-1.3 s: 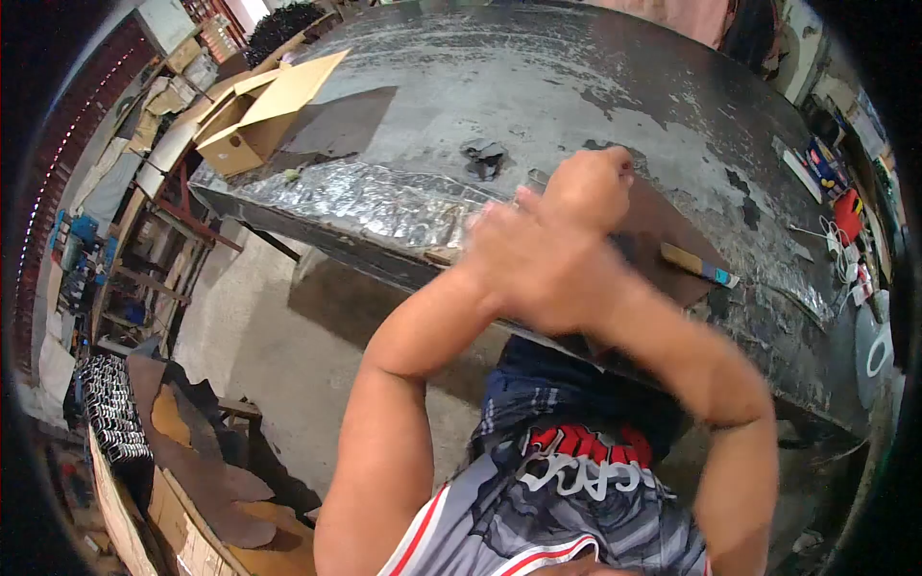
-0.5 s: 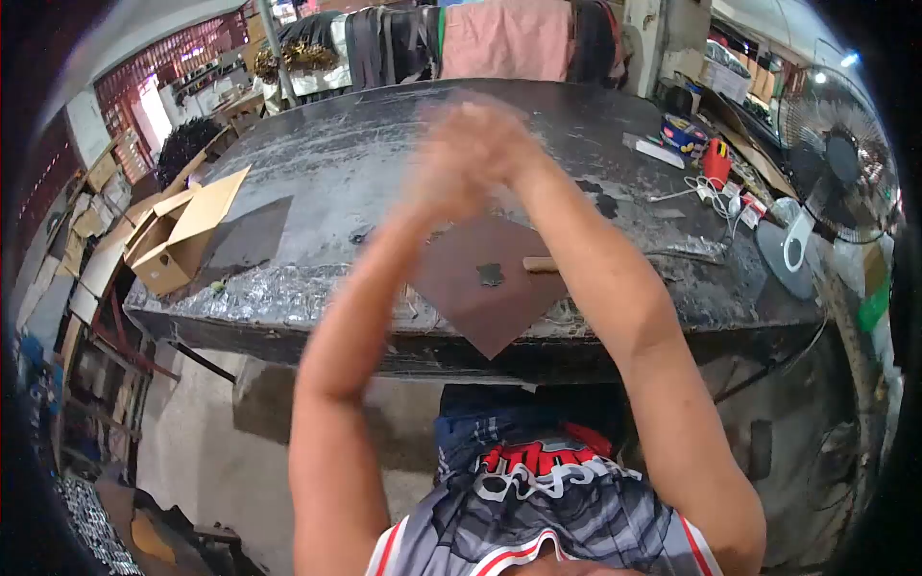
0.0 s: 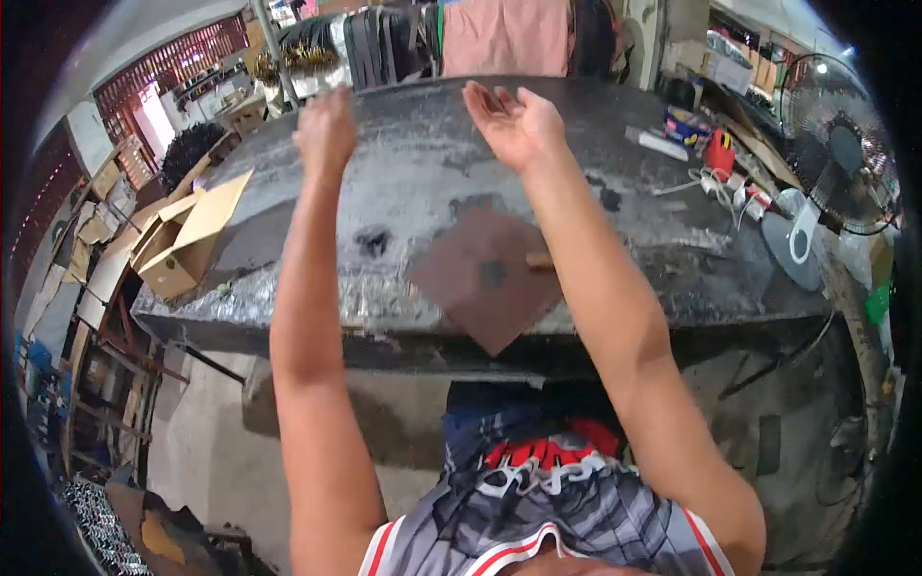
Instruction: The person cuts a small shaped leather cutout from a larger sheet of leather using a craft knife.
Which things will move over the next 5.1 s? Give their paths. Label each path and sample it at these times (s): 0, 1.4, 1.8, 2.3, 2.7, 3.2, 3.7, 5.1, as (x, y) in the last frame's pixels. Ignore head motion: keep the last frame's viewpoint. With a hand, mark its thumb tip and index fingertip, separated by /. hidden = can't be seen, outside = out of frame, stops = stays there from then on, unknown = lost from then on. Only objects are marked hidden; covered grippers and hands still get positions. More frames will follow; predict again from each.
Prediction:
craft knife with wooden handle: (542, 261) (542, 261) (542, 261) (542, 261) (553, 247) (541, 242) (533, 283) (535, 286)
small black leather cutout: (493, 272) (493, 272) (493, 272) (493, 272) (494, 270) (486, 292) (491, 298) (488, 299)
left hand: (349, 91)/(341, 91) (495, 240)/(501, 187) (664, 364)/(690, 299) (476, 388)/(493, 371) (485, 299)/(489, 266) (487, 317)/(487, 287) (483, 320)/(485, 298) (477, 324)/(479, 301)
right hand: (519, 92)/(497, 89) (588, 134)/(545, 123) (600, 140)/(566, 136) (615, 208)/(609, 198) (578, 258)/(560, 239) (539, 260)/(544, 245) (521, 298)/(516, 269) (529, 298)/(522, 278)

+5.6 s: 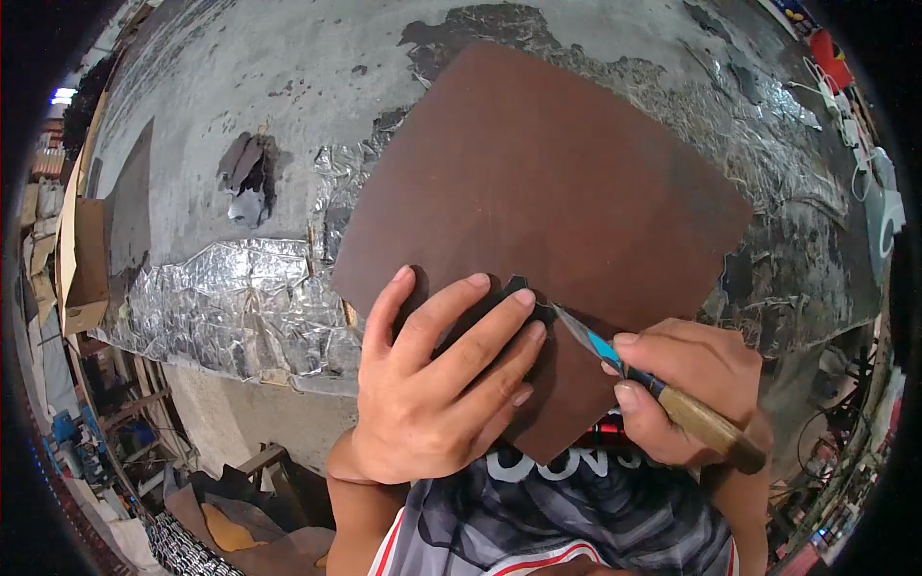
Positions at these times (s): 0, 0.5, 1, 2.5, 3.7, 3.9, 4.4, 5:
craft knife with wooden handle: (658, 387) (643, 380) (637, 409) (615, 403) (632, 366) (628, 399) (621, 400) (630, 394)
small black leather cutout: (524, 304) (522, 310) (479, 316) (475, 308) (482, 305) (484, 304) (474, 306) (477, 316)
left hand: (512, 391)/(528, 336) (509, 393)/(519, 351) (480, 367)/(485, 339) (468, 360)/(477, 333) (474, 364)/(479, 341) (469, 357)/(472, 332) (476, 360)/(481, 324) (471, 367)/(493, 321)
right hand: (609, 386)/(617, 340) (605, 361)/(605, 323) (598, 408)/(601, 367) (561, 407)/(567, 368) (590, 376)/(595, 324) (584, 400)/(587, 354) (583, 396)/(580, 358) (585, 400)/(591, 352)

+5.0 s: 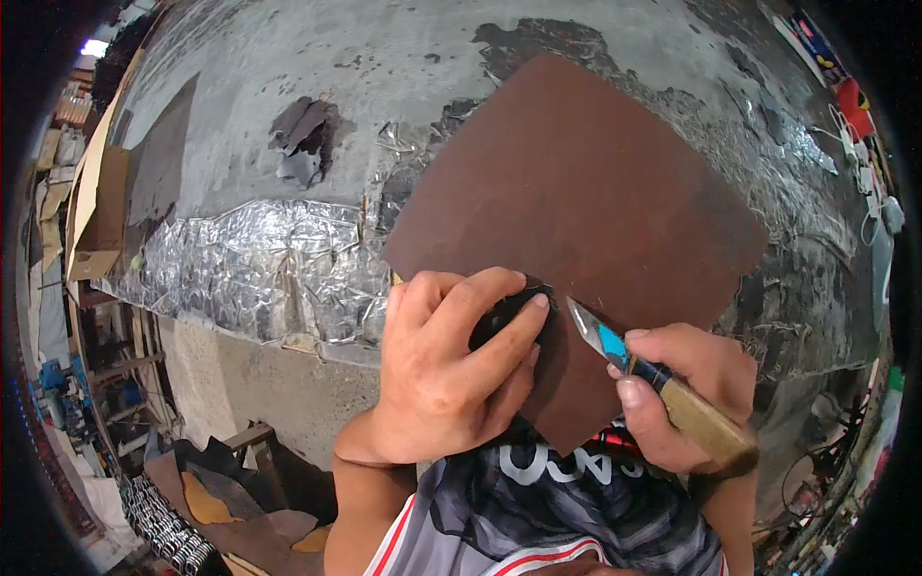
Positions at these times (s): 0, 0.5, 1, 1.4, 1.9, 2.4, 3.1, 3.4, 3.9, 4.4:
craft knife with wooden handle: (663, 380) (648, 392) (647, 392) (650, 384) (647, 386) (656, 383) (641, 386) (663, 377) (674, 378) (657, 372)
left hand: (508, 350)/(541, 305) (506, 351)/(540, 306) (505, 354)/(543, 307) (500, 356)/(542, 309) (498, 344)/(539, 305) (498, 349)/(536, 304) (500, 348)/(534, 307) (490, 340)/(518, 310) (505, 345)/(522, 320) (507, 334)/(518, 314)
right hand: (617, 387)/(631, 339) (603, 399)/(621, 350) (599, 400)/(615, 351) (606, 389)/(618, 346) (613, 387)/(610, 352) (606, 391)/(617, 349) (595, 379)/(601, 345) (621, 387)/(625, 349) (642, 414)/(632, 364) (633, 402)/(612, 362)

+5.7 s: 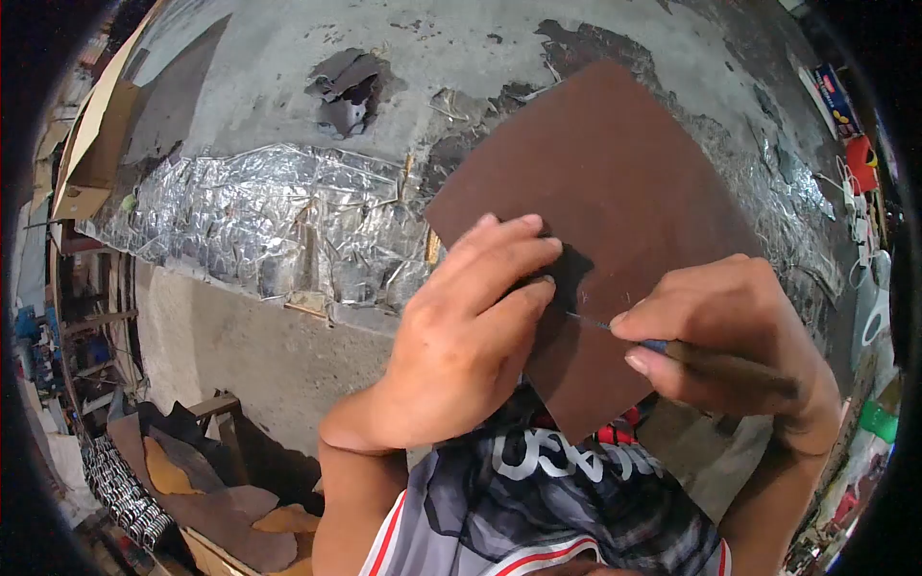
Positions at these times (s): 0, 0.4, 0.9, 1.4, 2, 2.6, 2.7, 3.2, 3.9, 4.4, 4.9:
craft knife with wooden handle: (680, 351) (673, 353) (670, 357) (727, 359) (670, 364) (654, 371) (655, 369) (688, 386) (658, 388) (666, 368) (712, 365)
left hand: (533, 309)/(550, 292) (529, 308)/(549, 291) (529, 308)/(549, 291) (540, 302)/(559, 283) (542, 313)/(557, 285) (538, 319)/(566, 282) (536, 323)/(570, 282) (543, 323)/(572, 287) (541, 326)/(571, 287) (537, 326)/(571, 290) (530, 313)/(560, 291)
right hand: (645, 364)/(630, 337) (636, 367)/(630, 340) (632, 362)/(624, 339) (685, 373)/(693, 334) (624, 357)/(656, 320) (604, 362)/(642, 323) (605, 352)/(638, 316) (638, 370)/(674, 336) (608, 382)/(633, 350) (623, 355)/(633, 328) (673, 366)/(684, 333)

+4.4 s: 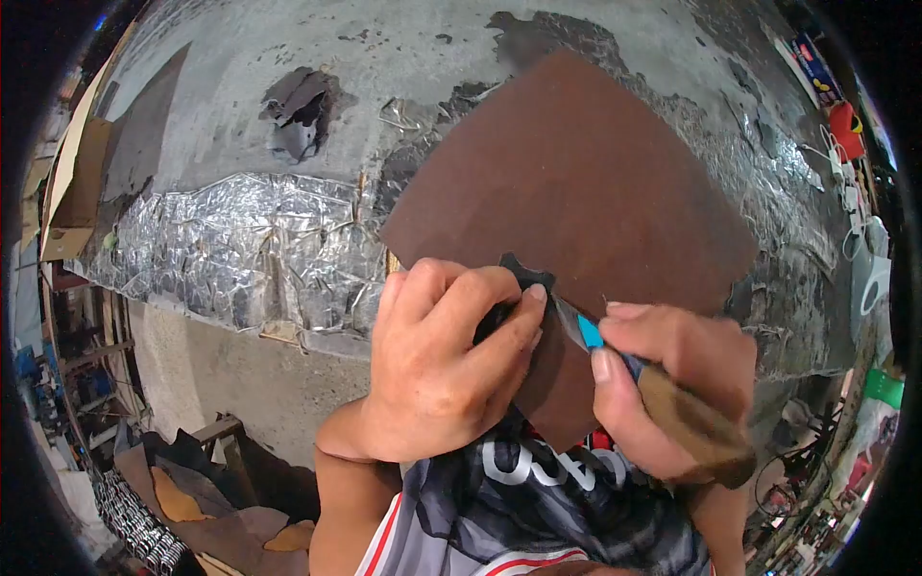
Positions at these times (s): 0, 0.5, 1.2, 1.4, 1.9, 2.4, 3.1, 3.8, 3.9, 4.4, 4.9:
craft knife with wooden handle: (645, 377) (698, 367) (658, 377) (643, 422) (684, 410) (640, 406) (644, 402) (660, 408) (656, 408) (684, 379) (691, 357)
small black leather cutout: (524, 279) (525, 278) (521, 278) (516, 272) (554, 292) (540, 305) (542, 304) (535, 315) (535, 314) (550, 307) (561, 309)
left hand: (508, 337)/(540, 299) (498, 326)/(526, 301) (493, 313)/(512, 285) (503, 319)/(521, 282) (525, 350)/(558, 317) (512, 359)/(558, 318) (518, 365)/(559, 320) (525, 362)/(546, 320) (532, 368)/(548, 321) (509, 347)/(536, 317) (501, 336)/(543, 314)
right hand: (598, 365)/(605, 337) (656, 370)/(665, 336) (611, 402)/(612, 357) (618, 426)/(608, 402) (645, 411)/(670, 377) (591, 405)/(625, 364) (591, 395)/(621, 360) (610, 399)/(644, 365) (603, 404)/(634, 367) (648, 392)/(652, 359) (664, 392)/(654, 350)

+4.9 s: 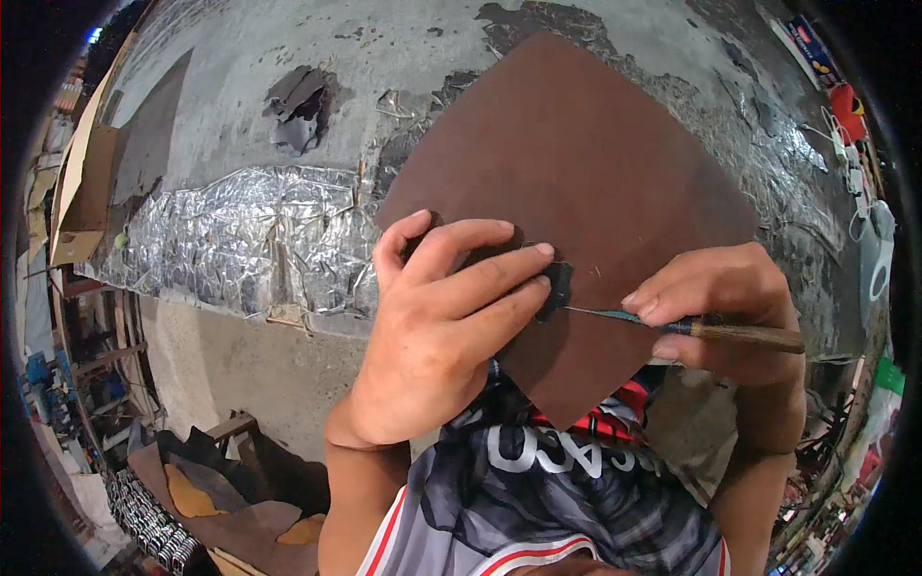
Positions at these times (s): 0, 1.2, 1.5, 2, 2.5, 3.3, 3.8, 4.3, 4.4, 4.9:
craft knife with wooden handle: (689, 328) (686, 321) (704, 309) (682, 388) (649, 388) (635, 395) (711, 345) (655, 247) (649, 242) (649, 242)
small black leather cutout: (555, 284) (559, 283) (545, 284) (544, 293) (551, 297) (552, 297) (541, 306) (529, 370) (465, 330) (518, 452)
left hand: (497, 312)/(538, 288) (508, 314)/(536, 298) (509, 330)/(538, 297) (528, 351)/(535, 309) (529, 345)/(555, 309) (526, 351)/(553, 310) (545, 372)/(542, 316) (503, 387)/(510, 358) (439, 329)/(440, 320) (459, 437)/(450, 425)
right hand: (663, 366)/(650, 321) (651, 345)/(639, 324) (676, 340)/(663, 310) (635, 380)/(662, 346) (589, 380)/(638, 342) (582, 378)/(622, 352) (666, 321)/(691, 309) (633, 279)/(647, 179) (627, 280)/(642, 174) (585, 478)/(597, 437)

